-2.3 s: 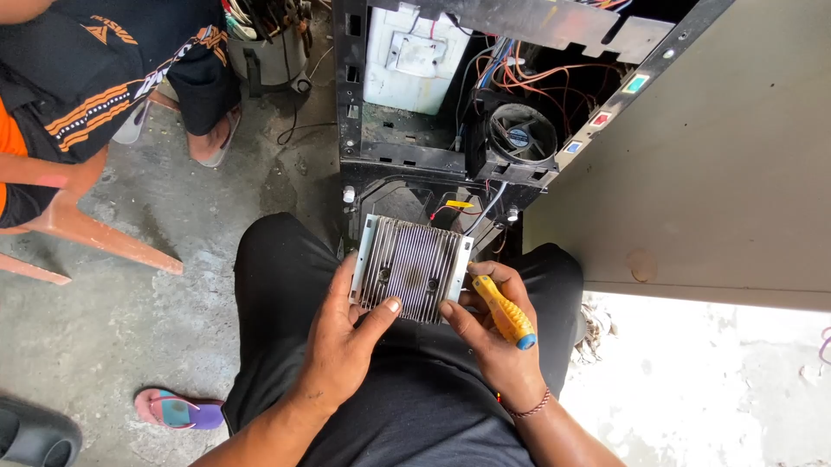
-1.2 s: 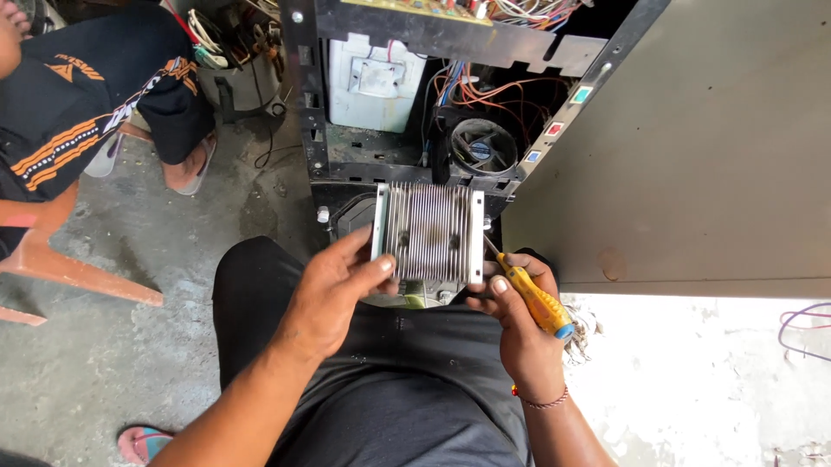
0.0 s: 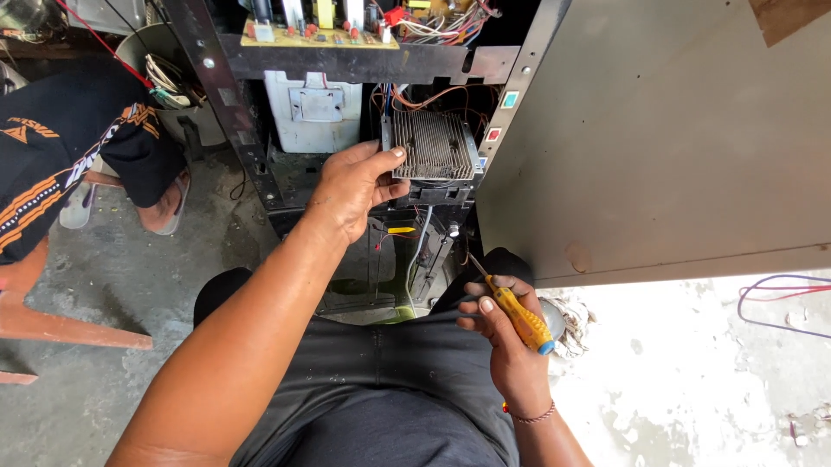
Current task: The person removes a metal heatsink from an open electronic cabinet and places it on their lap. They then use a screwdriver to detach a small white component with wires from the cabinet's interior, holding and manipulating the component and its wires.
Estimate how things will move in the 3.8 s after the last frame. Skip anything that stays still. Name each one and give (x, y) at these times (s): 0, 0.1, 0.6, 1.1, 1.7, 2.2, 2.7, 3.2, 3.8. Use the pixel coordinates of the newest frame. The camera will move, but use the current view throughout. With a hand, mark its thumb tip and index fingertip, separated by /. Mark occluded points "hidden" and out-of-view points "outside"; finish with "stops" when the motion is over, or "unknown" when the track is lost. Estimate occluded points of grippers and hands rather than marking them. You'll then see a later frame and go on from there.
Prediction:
yellow screwdriver with blue cap: (515, 311) (516, 312) (516, 313) (510, 312) (510, 315) (454, 318) (446, 314) stops
left hand: (402, 153)/(407, 148) (404, 151)/(408, 147) (407, 152)/(406, 147) (409, 159)/(391, 146) (370, 162)/(365, 162) (336, 165)/(318, 137) (340, 138)/(283, 89) (314, 116)/(290, 95) (306, 104)/(292, 98)
right hand: (486, 304)/(496, 283) (486, 304)/(495, 283) (485, 305)/(495, 282) (479, 305)/(489, 284) (481, 307)/(486, 285) (430, 312)/(435, 291) (421, 310)/(426, 290) stops

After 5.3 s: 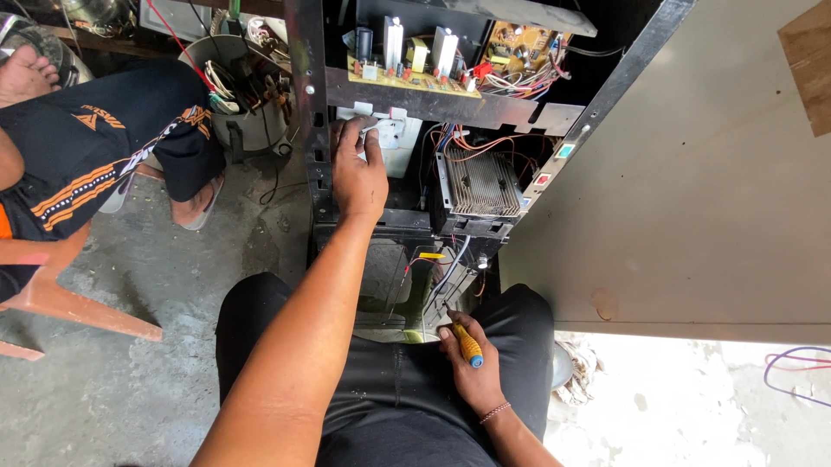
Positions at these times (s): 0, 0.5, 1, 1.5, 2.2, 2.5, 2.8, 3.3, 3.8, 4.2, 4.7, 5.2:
square metal frame bracket: (382, 132) (380, 135) (378, 137) (378, 141) (376, 135) (374, 134) (373, 136) (371, 137) (371, 136) (372, 139) (378, 153) (378, 159)
left hand: (369, 133)/(374, 120) (375, 136)/(381, 124) (378, 149)/(383, 143) (374, 158)/(375, 152) (361, 153)/(364, 133) (356, 145)/(350, 132) (354, 144)/(333, 131) (352, 146)/(337, 132) (353, 148)/(335, 134) (364, 157)/(363, 134) (383, 155)/(380, 146) (387, 156)/(391, 145)

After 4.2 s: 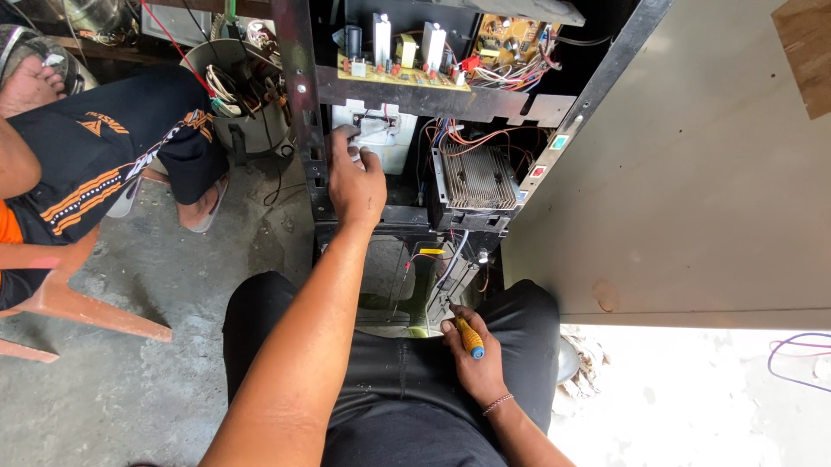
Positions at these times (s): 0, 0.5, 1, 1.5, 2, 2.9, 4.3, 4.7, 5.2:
square metal frame bracket: (367, 136) (373, 150) (373, 156) (375, 163) (375, 167) (379, 154) (485, 173) stops
left hand: (361, 154)/(359, 132) (379, 152)/(376, 143) (383, 153)/(388, 142) (384, 156)/(381, 152) (382, 160)/(382, 156) (371, 175)/(383, 160) (470, 165)/(463, 165) (477, 174)/(459, 152) (396, 158)/(379, 144)

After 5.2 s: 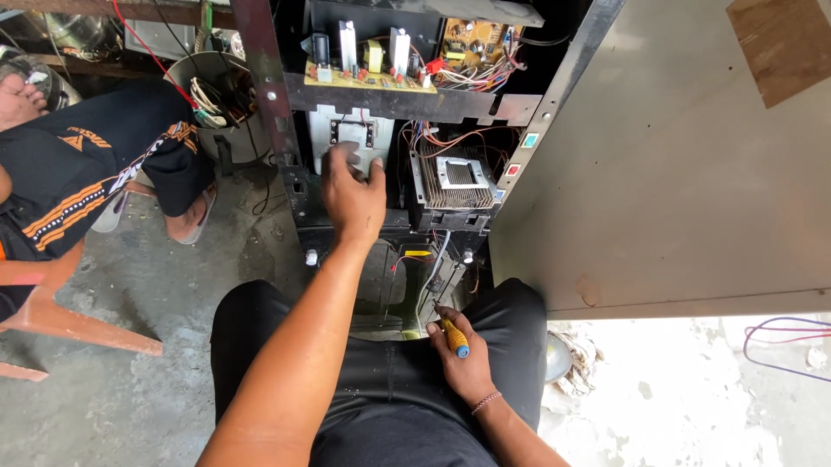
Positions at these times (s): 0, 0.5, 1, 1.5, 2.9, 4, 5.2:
white square Peltier module with wires: (352, 132) (352, 132) (351, 135) (353, 136) (353, 146) (379, 200) (395, 220)
left hand: (376, 162)/(358, 149) (374, 143)/(308, 138) (367, 139)/(314, 137) (367, 141)/(318, 137) (371, 151)/(339, 149) (372, 192)/(396, 201) (376, 224)/(414, 223)

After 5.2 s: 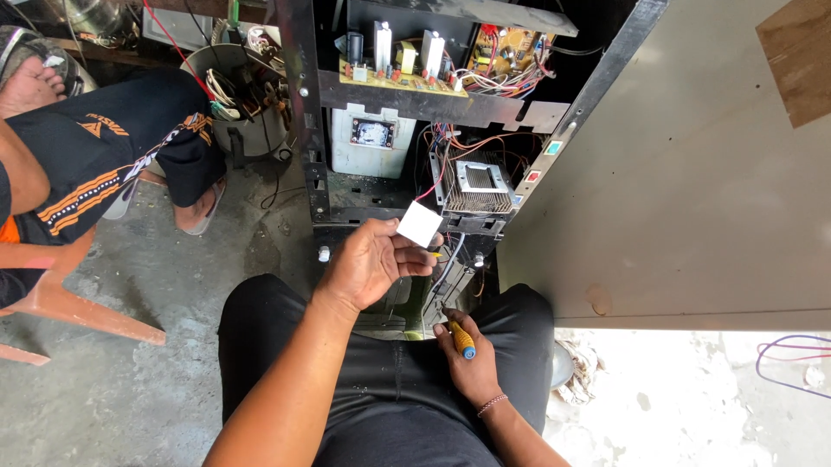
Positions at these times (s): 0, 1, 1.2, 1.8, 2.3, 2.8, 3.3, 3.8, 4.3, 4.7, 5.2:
yellow screwdriver with blue cap: (460, 336) (459, 336) (460, 337) (486, 322) (436, 300) (432, 308) (442, 301) (490, 265) (489, 260) stops
white square Peltier module with wires: (419, 223) (427, 241) (426, 241) (424, 241) (426, 242) (423, 239) (425, 240) (433, 233) (432, 237) (433, 245) (432, 248)
left hand: (396, 226)/(432, 226) (405, 250)/(445, 232) (404, 251)/(441, 236) (402, 250)/(437, 236) (406, 252)/(434, 233) (402, 248)/(429, 233) (406, 249)/(430, 232) (435, 254)/(423, 211) (437, 259)/(428, 225) (441, 265)/(428, 227) (410, 249)/(409, 220)
right hand: (437, 328)/(444, 316) (437, 328)/(443, 313) (436, 328)/(443, 314) (466, 313)/(464, 275) (435, 317)/(446, 233) (431, 324)/(439, 243) (433, 314)/(443, 241) (450, 256)/(448, 243) stops

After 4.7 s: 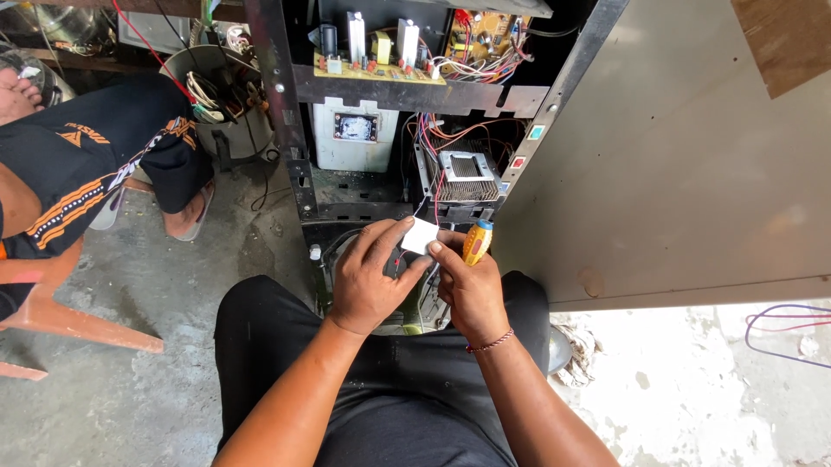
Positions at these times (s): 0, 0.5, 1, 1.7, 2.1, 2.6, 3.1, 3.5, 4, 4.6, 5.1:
yellow screwdriver with blue cap: (476, 245) (476, 244) (473, 247) (469, 248) (469, 247) (460, 248) (461, 310) (459, 319) (453, 323) (459, 166) (419, 150)
white square Peltier module with wires: (419, 236) (419, 239) (417, 241) (414, 240) (413, 238) (406, 239) (375, 222) (369, 209) (369, 216) (366, 228) (371, 233)
left hand: (428, 256)/(413, 218) (397, 241)/(394, 213) (402, 240)/(400, 221) (398, 242)/(399, 223) (399, 239)/(398, 222) (390, 242)/(390, 225) (360, 223)/(365, 210) (354, 212)/(357, 203) (354, 223)/(355, 204) (354, 228)/(351, 211) (358, 233)/(352, 215)
right hand: (432, 246)/(435, 238) (433, 248)/(437, 239) (430, 251)/(435, 242) (426, 251)/(431, 241) (426, 251)/(431, 242) (420, 251)/(425, 243) (431, 308)/(431, 304) (445, 310)/(439, 308) (433, 310)/(427, 312) (427, 191)/(440, 172) (396, 168)/(407, 111)

